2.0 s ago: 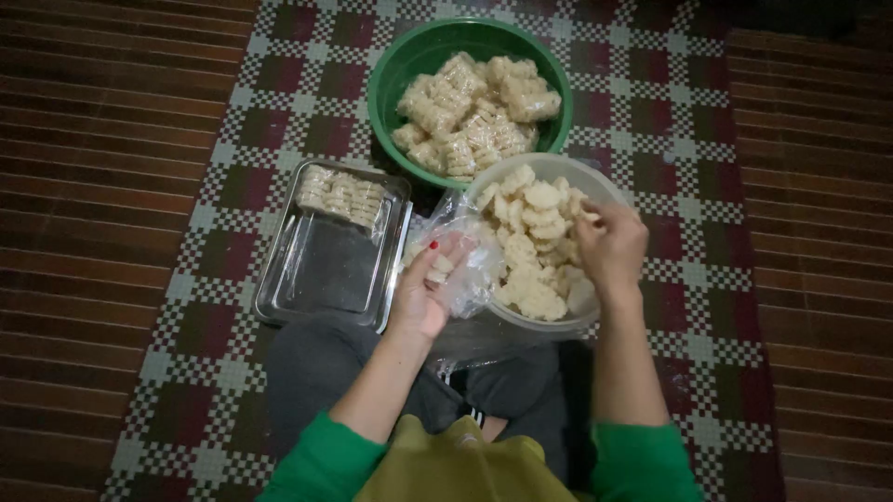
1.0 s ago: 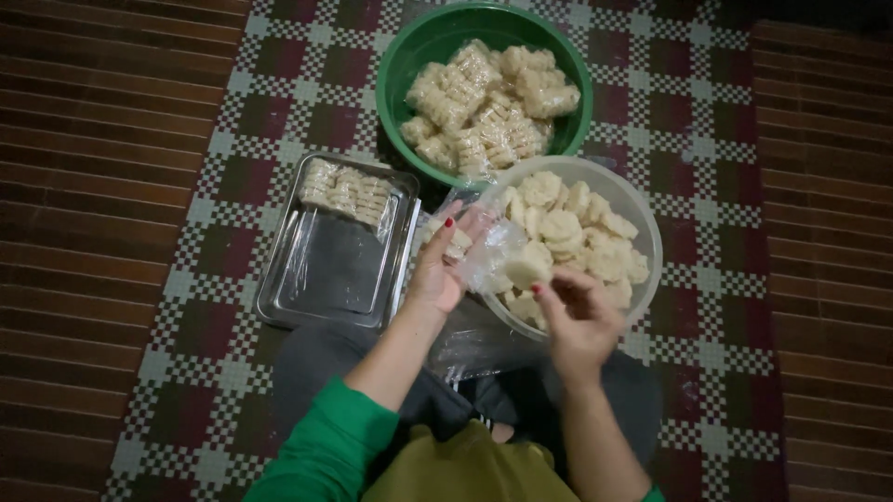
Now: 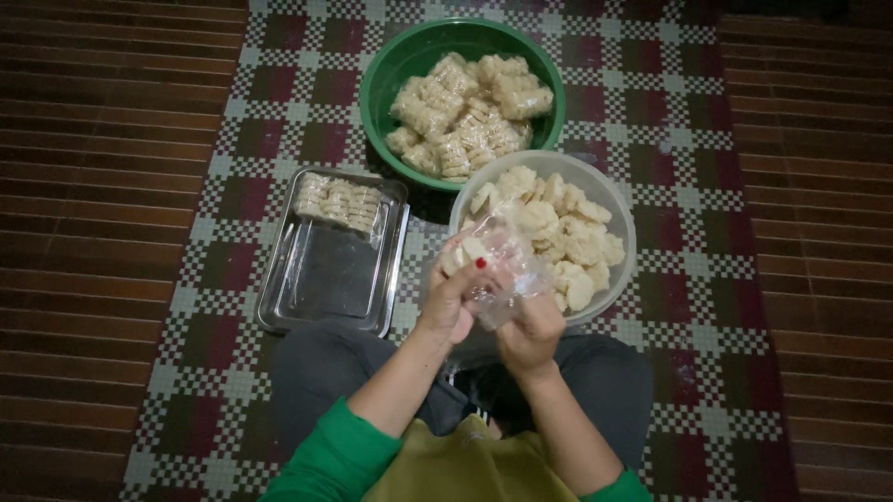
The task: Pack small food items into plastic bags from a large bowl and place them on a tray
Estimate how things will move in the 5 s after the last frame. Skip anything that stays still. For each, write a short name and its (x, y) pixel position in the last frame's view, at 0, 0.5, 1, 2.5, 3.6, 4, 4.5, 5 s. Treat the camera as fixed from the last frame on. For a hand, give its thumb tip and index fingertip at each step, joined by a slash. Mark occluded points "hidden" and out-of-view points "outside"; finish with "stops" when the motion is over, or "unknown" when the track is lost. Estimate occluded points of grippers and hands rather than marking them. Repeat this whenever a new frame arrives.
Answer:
clear plastic bag: (488, 268) (471, 263) (474, 264) (494, 274) (470, 269) (473, 266) (478, 265) (485, 269)
round pale rice cracker: (474, 251) (456, 250) (460, 251) hidden hidden hidden hidden hidden
round pale rice cracker: hidden hidden (583, 217) (493, 251) (455, 240) (457, 237) (462, 237) hidden
round pale rice cracker: hidden hidden hidden hidden (593, 247) (588, 254) (497, 292) (480, 248)
left hand: (484, 261)/(472, 235) (446, 228)/(446, 250) (455, 225)/(445, 248) (492, 266)/(477, 234) (437, 238)/(448, 247) (442, 236)/(449, 243) (446, 241)/(462, 233) (469, 258)/(460, 233)
right hand: (486, 292)/(492, 293) (564, 248)/(560, 239) (584, 213)/(595, 215) (511, 270)/(514, 262) (587, 256)/(607, 233) (583, 249)/(604, 247) (503, 308)/(510, 285) (506, 290)/(525, 290)

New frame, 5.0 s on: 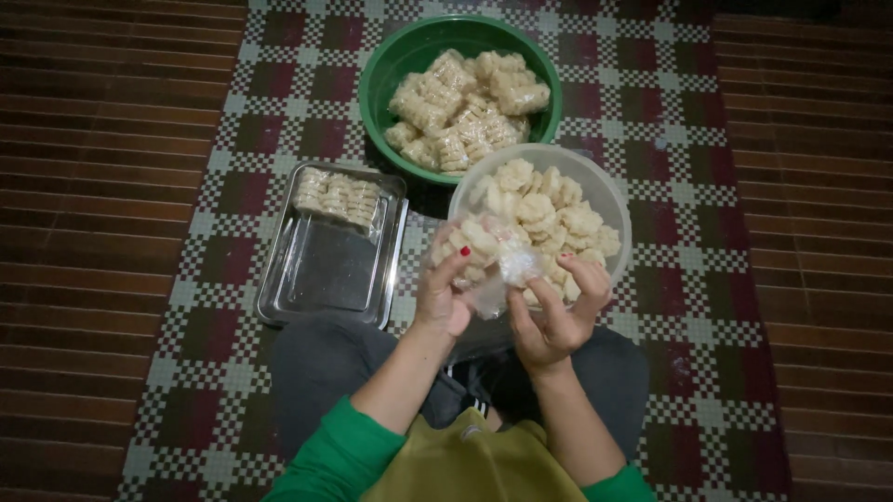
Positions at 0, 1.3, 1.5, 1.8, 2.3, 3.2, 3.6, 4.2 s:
round pale rice cracker: (480, 238) (499, 242) (489, 239) (466, 226) (467, 221) hidden hidden hidden
round pale rice cracker: hidden hidden hidden (592, 261) (572, 270) (488, 230) (488, 230) (496, 239)
left hand: (469, 248)/(460, 223) (462, 257)/(471, 219) (454, 255)/(465, 222) (434, 244)/(452, 227) (435, 236)/(453, 221) (458, 251)/(458, 215) (460, 258)/(461, 214) (466, 265)/(468, 219)
right hand: (506, 280)/(525, 279) (527, 279)/(519, 282) (526, 280)/(520, 286) (592, 273)/(589, 247) (593, 287)/(597, 276) (514, 279)/(534, 276) (526, 277)/(529, 283) (520, 287)/(541, 270)

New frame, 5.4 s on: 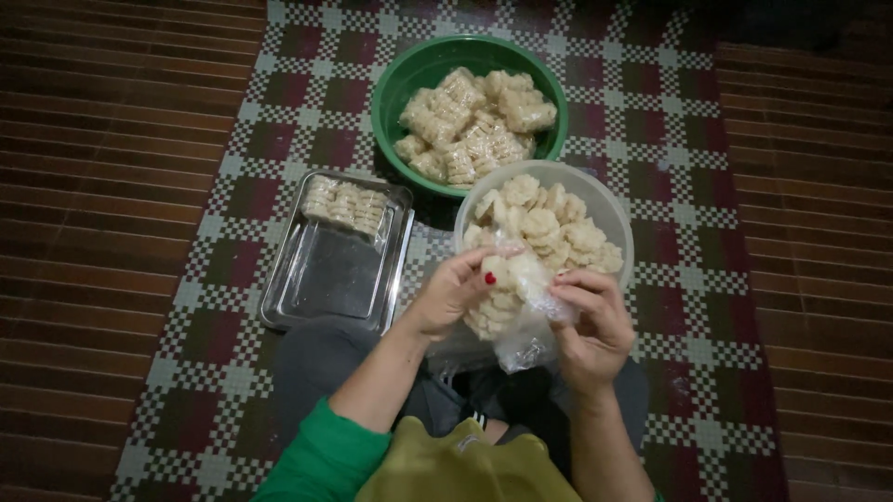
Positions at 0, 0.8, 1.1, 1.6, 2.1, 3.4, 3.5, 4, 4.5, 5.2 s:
clear plastic bag: (512, 300) (519, 306) (517, 306) (515, 307) (515, 308) (516, 283) (515, 282) (509, 282) (492, 254) (467, 255)
left hand: (498, 277)/(512, 253) (507, 299)/(522, 241) (503, 299)/(510, 251) (515, 309)/(524, 274) (495, 272)/(517, 257) (512, 273)/(492, 240) (513, 278)/(492, 245) (511, 266)/(500, 259) (407, 281)/(463, 236) (425, 250)/(444, 214)
right hand: (539, 304)/(552, 289) (549, 294)/(562, 292) (543, 302)/(563, 305) (541, 298)/(551, 292) (554, 283)/(573, 291) (503, 284)/(539, 294) (506, 294)/(529, 285) (533, 269)/(527, 295) (569, 263)/(557, 224) (470, 345)/(491, 283)

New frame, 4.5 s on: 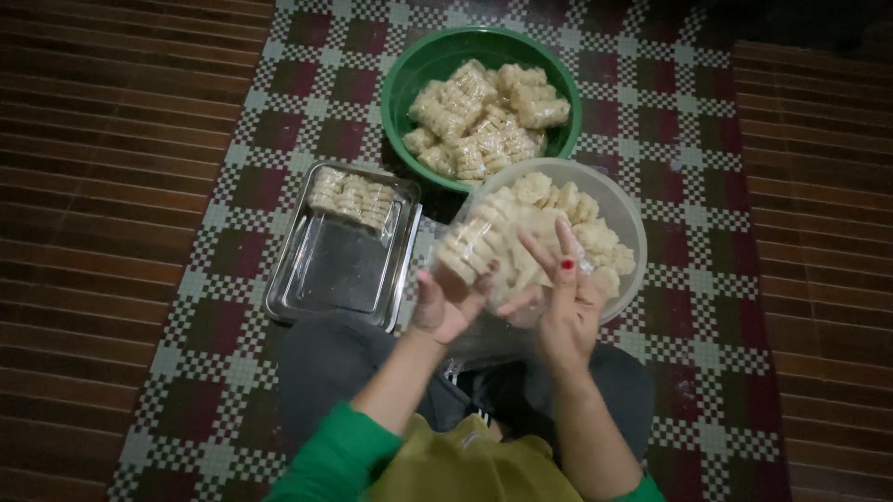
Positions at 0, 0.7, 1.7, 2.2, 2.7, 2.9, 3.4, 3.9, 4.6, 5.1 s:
clear plastic bag: (500, 251) (475, 251) (466, 259) (464, 254) (480, 250) (483, 254) (488, 256) (491, 261) (461, 247) (458, 243)
round pale rice cracker: hidden hidden (603, 287) (589, 297) (490, 281) (483, 283) (479, 281) (468, 289) (444, 279) (443, 272)
left hand: (413, 276)/(470, 232) (432, 245)/(452, 210) (404, 228)/(438, 220) (406, 224)/(448, 217) (434, 241)/(468, 217) (439, 250)/(467, 238) (452, 242)/(465, 206) (470, 255)/(466, 224) (436, 251)/(455, 236) (440, 250)/(449, 223)
right hand: (578, 261)/(567, 222) (475, 341)/(499, 280) (594, 286)/(602, 275) (597, 313)/(603, 294) (506, 306)/(508, 298) (501, 304)/(493, 299) (483, 302)/(496, 288) (470, 318)/(476, 304) (567, 238)/(558, 230) (557, 236)/(561, 219)

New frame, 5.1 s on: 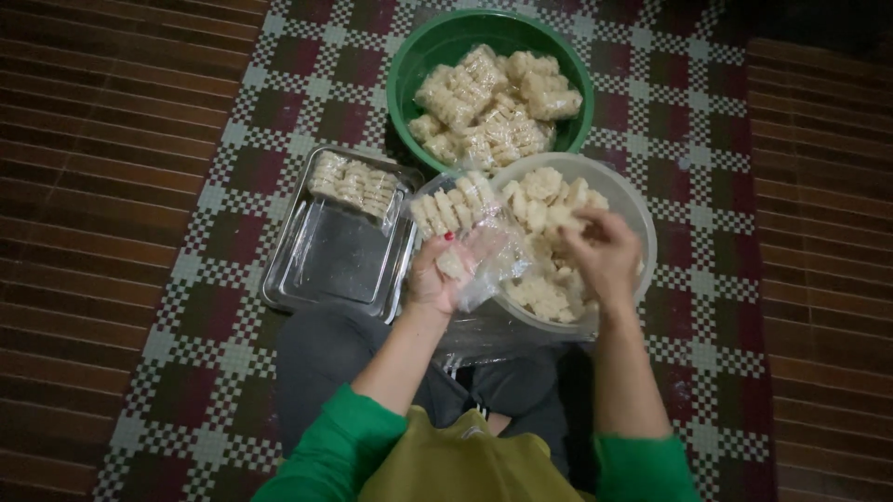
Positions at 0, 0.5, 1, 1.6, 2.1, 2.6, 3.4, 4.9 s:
clear plastic bag: (467, 234) (468, 233) (490, 240) (494, 245) (496, 246) (479, 247) (465, 236) (488, 244)
round pale rice cracker: (451, 264) (453, 262) (474, 277) (479, 281) (470, 278) (461, 275) hidden hidden
round pale rice cracker: (567, 220) (533, 294) (500, 267) (498, 271) (492, 273) (475, 261) (456, 250) hidden
round pale rice cracker: hidden hidden hidden hidden hidden hidden (573, 258) (495, 256)
left hand: (449, 242)/(459, 214) (453, 239)/(454, 210) (479, 258)/(469, 228) (486, 256)/(479, 230) (496, 246)/(491, 223) (465, 247)/(473, 232) (442, 220)/(465, 194) (462, 259)/(472, 237)
right hand: (566, 233)/(572, 216) (522, 305)/(524, 291) (514, 288)/(508, 301) (506, 297)/(504, 290) (492, 303)/(505, 300) (517, 307)/(509, 304) (577, 273)/(584, 265) (483, 284)/(502, 270)

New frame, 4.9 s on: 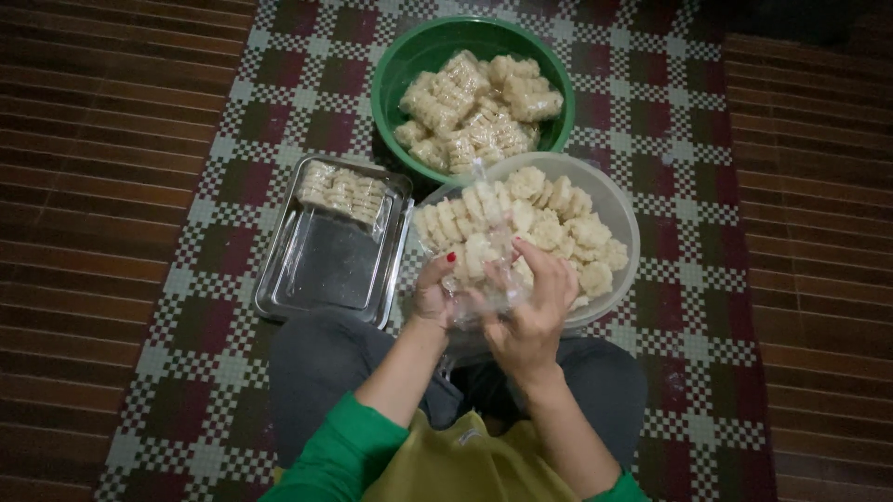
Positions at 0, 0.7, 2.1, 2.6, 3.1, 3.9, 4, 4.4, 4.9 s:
clear plastic bag: (473, 244) (456, 241) (468, 243) (471, 246) (476, 246) (476, 244) (478, 244) (447, 243) (450, 238)
round pale rice cracker: (480, 255) (463, 244) (476, 248) (475, 251) hidden hidden hidden hidden hidden
round pale rice cracker: hidden (583, 258) (499, 272) (494, 259) (510, 255) (492, 254) (491, 253) (458, 246) (464, 241)
left hand: (450, 261)/(459, 239) (439, 229)/(454, 201) (451, 254)/(464, 231) (452, 255)/(464, 234) (467, 257)/(474, 229) (452, 249)/(465, 226) (453, 244)/(465, 223) (420, 249)/(429, 230) (429, 231)/(440, 203)
right hand: (467, 283)/(485, 268) (582, 243)/(593, 227) (485, 291)/(511, 284) (486, 275)/(503, 274) (507, 271)/(521, 261) (496, 290)/(515, 252) (495, 287)/(514, 252) (583, 259)/(578, 251) (577, 255)/(583, 240)

